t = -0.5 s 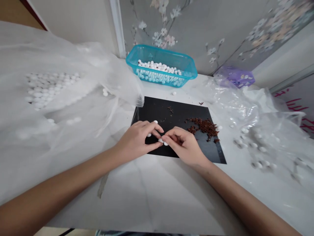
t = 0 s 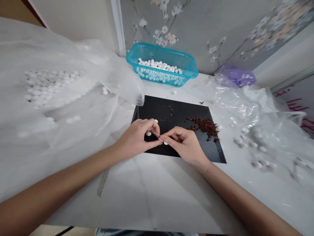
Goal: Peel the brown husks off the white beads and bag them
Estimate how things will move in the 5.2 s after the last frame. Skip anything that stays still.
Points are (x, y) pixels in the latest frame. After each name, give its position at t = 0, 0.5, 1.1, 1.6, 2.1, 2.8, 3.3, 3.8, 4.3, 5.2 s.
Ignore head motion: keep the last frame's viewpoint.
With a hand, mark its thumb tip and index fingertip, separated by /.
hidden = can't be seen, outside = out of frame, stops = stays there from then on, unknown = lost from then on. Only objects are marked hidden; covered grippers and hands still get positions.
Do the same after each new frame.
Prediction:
white bead: (160, 140) (160, 139) (160, 140) (160, 140) (158, 137) (153, 127) (158, 131) (161, 137) (161, 138) (161, 135)
white bead: (166, 143) (166, 143) (166, 143) (166, 143) (162, 136) (159, 135) hidden hidden hidden hidden
left hand: (162, 141)/(156, 137) (161, 142)/(154, 136) (160, 142)/(155, 136) (160, 142)/(156, 137) (156, 139)/(157, 134) (154, 131)/(152, 125) (160, 137)/(159, 131) (163, 144)/(159, 139) stops
right hand: (163, 137)/(164, 141) (161, 137)/(165, 141) (171, 132)/(169, 133) (166, 133)/(164, 134) (165, 130)/(164, 131) (164, 133)/(160, 131) (170, 134)/(168, 135) (169, 140)/(173, 136) (167, 143)/(173, 139) (165, 143)/(174, 150)

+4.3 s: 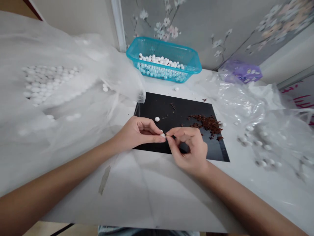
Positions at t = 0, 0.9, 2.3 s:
left hand: (164, 141)/(160, 136) (164, 140)/(161, 135) (164, 134)/(159, 132)
right hand: (169, 141)/(175, 137) (167, 141)/(176, 148) (173, 134)/(175, 129)

